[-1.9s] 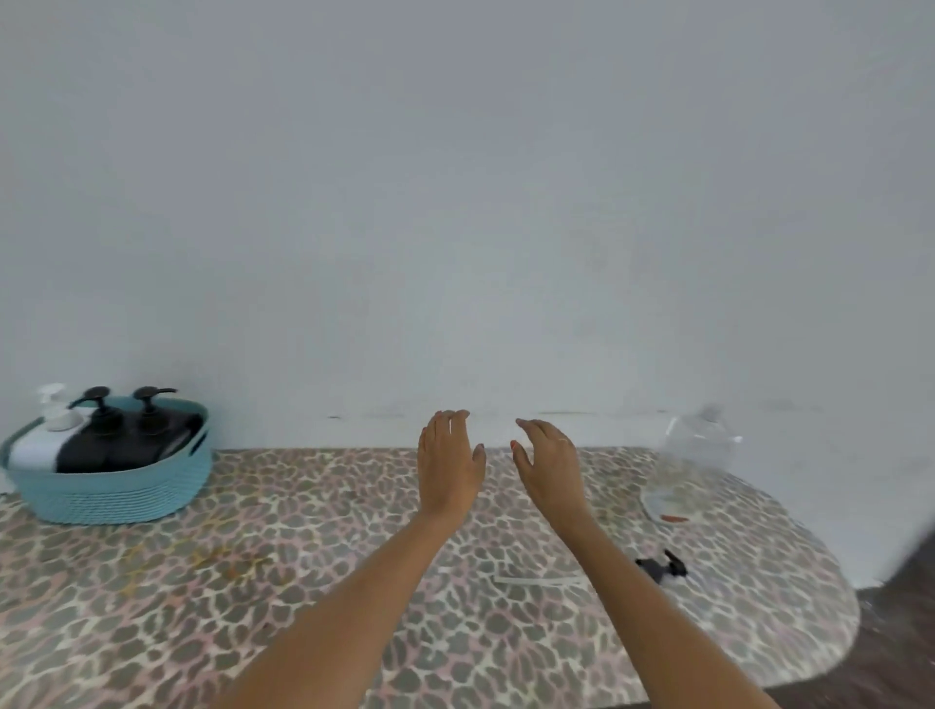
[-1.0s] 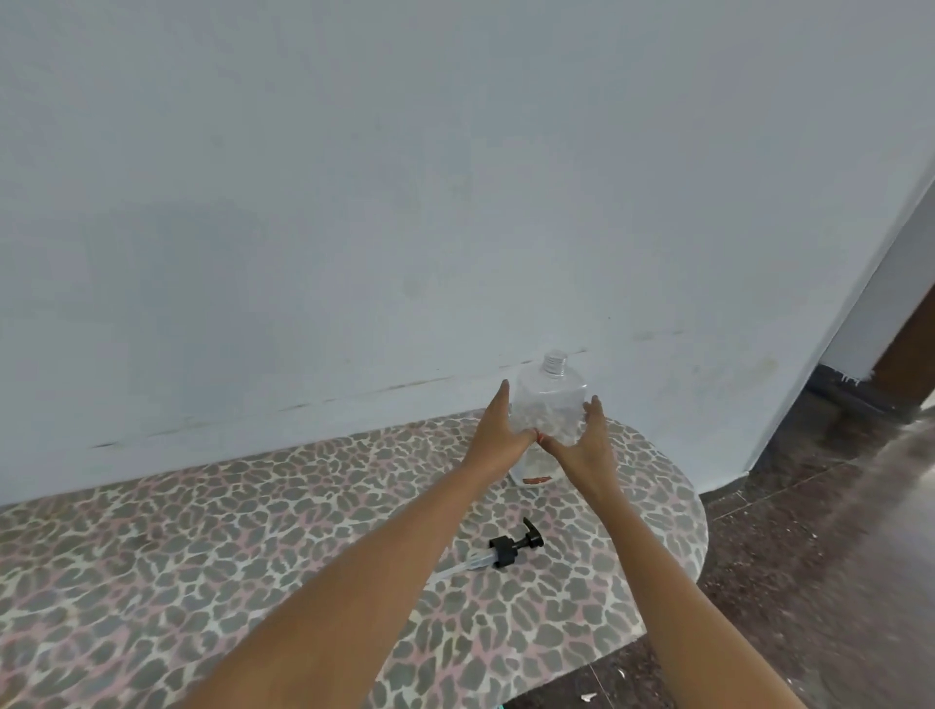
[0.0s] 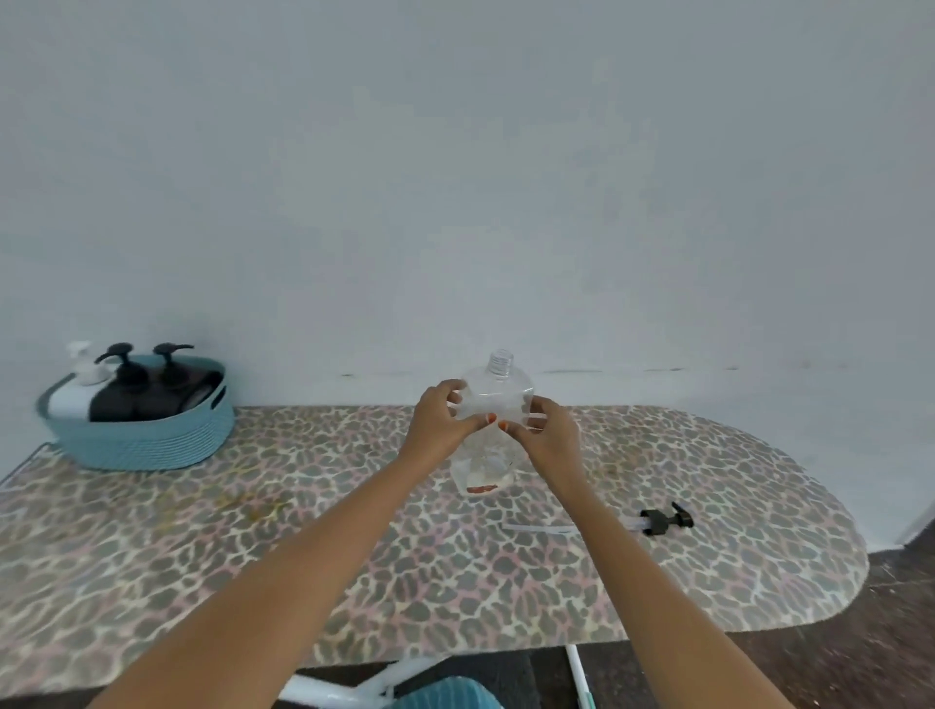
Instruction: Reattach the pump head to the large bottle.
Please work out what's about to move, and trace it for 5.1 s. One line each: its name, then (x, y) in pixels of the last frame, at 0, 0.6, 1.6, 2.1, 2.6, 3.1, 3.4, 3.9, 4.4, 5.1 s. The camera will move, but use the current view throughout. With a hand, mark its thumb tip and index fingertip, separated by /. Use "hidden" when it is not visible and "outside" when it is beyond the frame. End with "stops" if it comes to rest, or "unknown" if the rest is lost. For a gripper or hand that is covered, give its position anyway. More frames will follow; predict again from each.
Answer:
large clear plastic bottle: (491, 425) (432, 467) (434, 466) (433, 468) stops
black pump head with tube: (654, 522) (654, 522) (653, 523) (646, 462) (594, 219) (517, 219) (525, 201) (469, 300) (446, 380) (441, 390)
left hand: (493, 413)/(466, 382) (448, 452)/(414, 420) stops
right hand: (501, 419)/(520, 399) (459, 459)/(471, 430) (648, 499)/(651, 525) (640, 456)/(640, 470) (589, 209)/(588, 203) (508, 221)/(504, 210) (517, 198)/(512, 192) (455, 306)/(460, 291) (432, 389)/(443, 369) (416, 398)/(450, 387)

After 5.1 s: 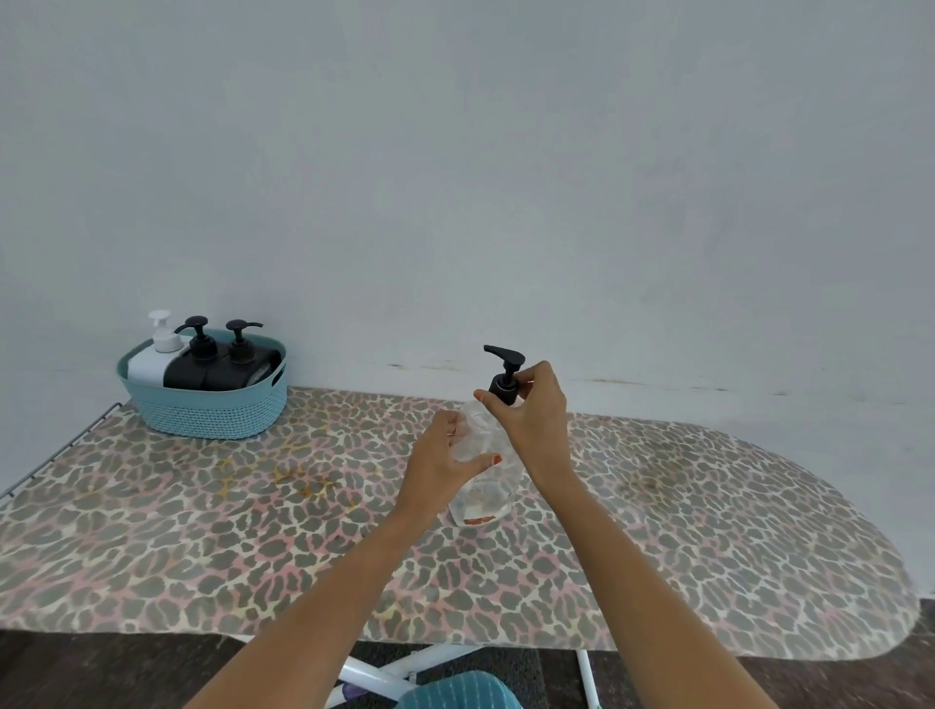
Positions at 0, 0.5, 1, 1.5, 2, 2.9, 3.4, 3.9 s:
right hand: (478, 393)/(513, 385) (490, 401)/(496, 386) (483, 397)/(502, 377) (504, 400)/(495, 381) (479, 395)/(485, 361) (468, 394)/(507, 377) (484, 397)/(514, 380) (472, 394)/(511, 377)

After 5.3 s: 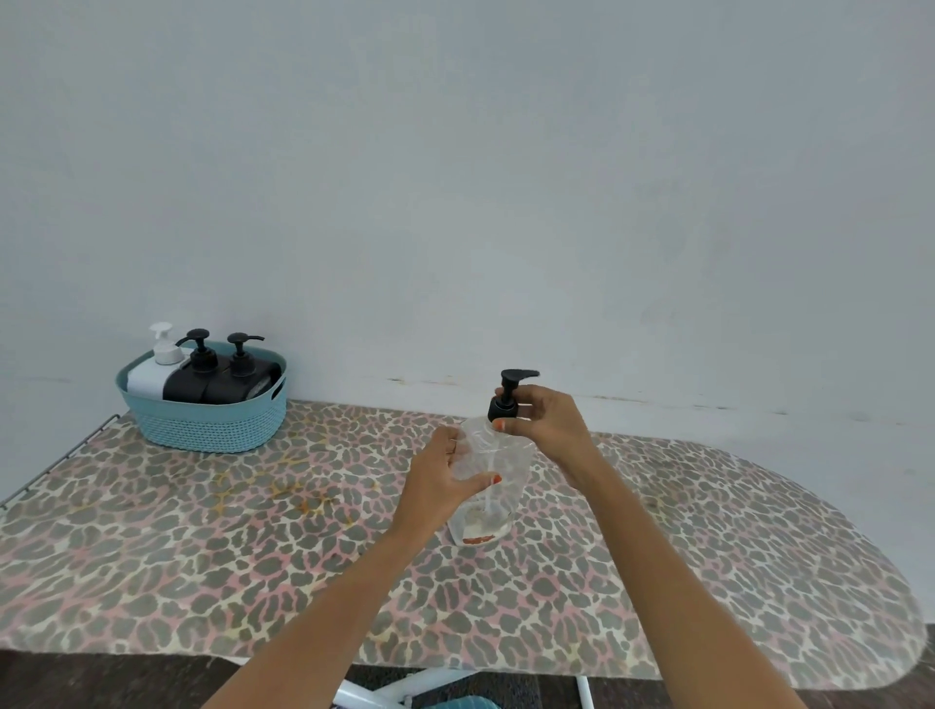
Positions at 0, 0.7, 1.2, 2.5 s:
large clear plastic bottle: (489, 479) (488, 480) (489, 479) (640, 409)
black pump head with tube: (503, 408) (502, 408) (501, 408) (656, 359)
left hand: (501, 474)/(468, 434) (500, 474)/(469, 437) (499, 473)/(468, 435) (631, 417)/(613, 390)
right hand: (492, 421)/(496, 391) (478, 413)/(505, 394) (480, 414)/(504, 390) (653, 416)/(651, 399)

